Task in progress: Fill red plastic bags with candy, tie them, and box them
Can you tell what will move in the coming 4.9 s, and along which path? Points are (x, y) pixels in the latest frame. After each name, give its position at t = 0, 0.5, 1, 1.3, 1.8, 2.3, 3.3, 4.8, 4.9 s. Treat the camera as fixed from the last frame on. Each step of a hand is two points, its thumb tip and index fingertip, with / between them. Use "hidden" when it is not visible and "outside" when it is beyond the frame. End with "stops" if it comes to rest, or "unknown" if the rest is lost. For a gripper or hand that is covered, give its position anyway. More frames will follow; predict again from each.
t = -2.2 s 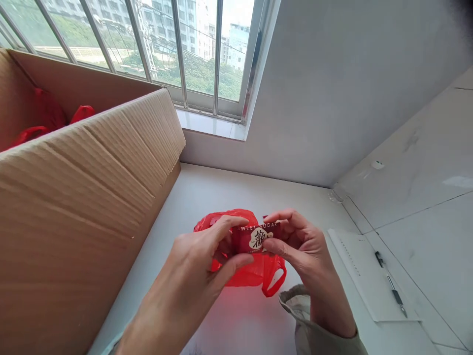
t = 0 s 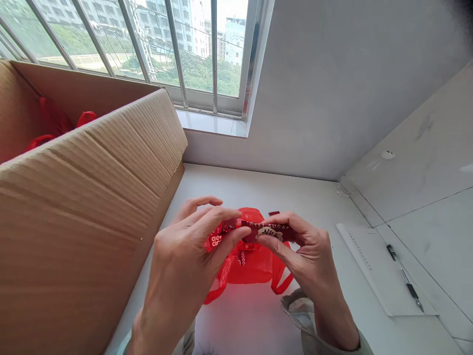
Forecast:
red plastic bag: (248, 258) (233, 255) (234, 253) (236, 253) (241, 253) (229, 244) stops
dark red candy packet with white emblem: (257, 231) (245, 242) hidden hidden hidden hidden hidden hidden hidden
white candy packet with red characters: hidden hidden hidden hidden (234, 237) (281, 222) (265, 230) (260, 261) (259, 261)
left hand: (239, 227)/(241, 224) (206, 283)/(226, 242) (196, 275)/(217, 235) (199, 275)/(221, 237) (205, 261)/(225, 228) (227, 240)/(228, 213) (259, 243)/(254, 236) (260, 236)/(252, 247) (260, 235)/(250, 249)
right hand: (258, 236)/(261, 232) (251, 246)/(248, 250) (233, 239)/(220, 231) (212, 252)/(204, 234) (243, 219)/(238, 230) (297, 206)/(281, 209) (279, 240)/(268, 219) (264, 235)/(261, 248) (265, 234)/(261, 246)

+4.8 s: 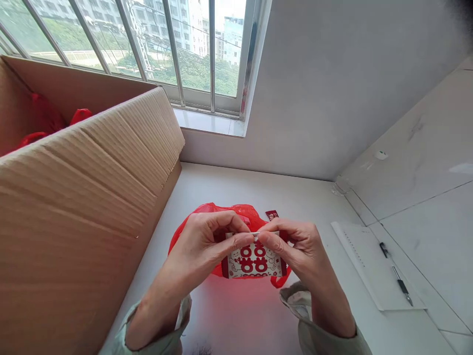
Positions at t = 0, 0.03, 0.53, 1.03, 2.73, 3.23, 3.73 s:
red plastic bag: (225, 242) (225, 242) (225, 242) (230, 257) (234, 250) stops
white candy packet with red characters: (253, 256) (252, 256) (243, 242) (237, 251) (205, 247) hidden hidden
left hand: (255, 234)/(247, 245) (255, 233)/(245, 247) (239, 226)/(235, 240) (199, 262)/(215, 267) (190, 245)/(208, 244) (195, 242)/(209, 242) (199, 243)/(212, 249)
right hand: (260, 233)/(257, 246) (260, 232)/(256, 244) (257, 238)/(255, 232) (257, 252)/(247, 260) (233, 239)/(217, 229) (209, 261)/(195, 254) (213, 264)/(201, 260)

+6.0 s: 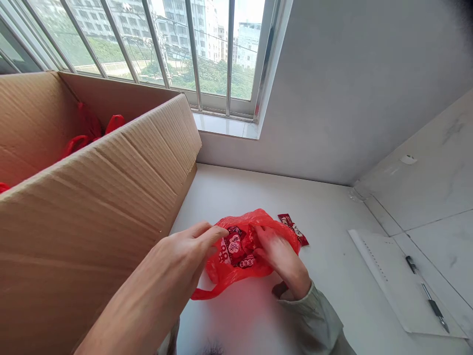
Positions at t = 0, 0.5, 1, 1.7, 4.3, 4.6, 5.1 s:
red plastic bag: (248, 249) (247, 250) (246, 250) (254, 252) (258, 262) (268, 261) (303, 283)
left hand: (218, 248)/(226, 260) (222, 244)/(237, 242) unknown

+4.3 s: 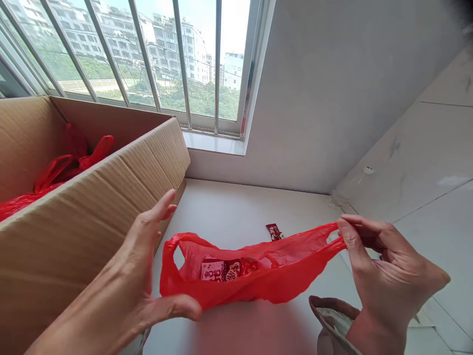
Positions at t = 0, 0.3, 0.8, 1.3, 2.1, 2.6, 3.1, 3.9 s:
red plastic bag: (248, 273) (257, 271) (287, 287) (267, 300) (263, 291) (257, 283) (249, 274) (258, 260)
left hand: (197, 289)/(167, 198) (218, 277)/(221, 257) (303, 316)/(271, 239) unknown

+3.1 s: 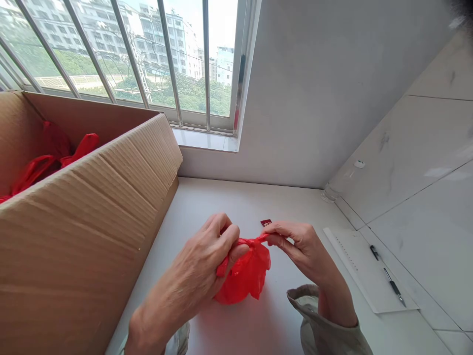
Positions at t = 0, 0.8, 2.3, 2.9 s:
red plastic bag: (242, 271) (253, 259) stops
left hand: (234, 243)/(228, 263) (217, 296)/(225, 309) (239, 286)/(227, 298) (240, 284)/(231, 293)
right hand: (267, 234)/(261, 244) (279, 213)/(275, 220) (253, 230)/(252, 231) (257, 226)/(256, 229)

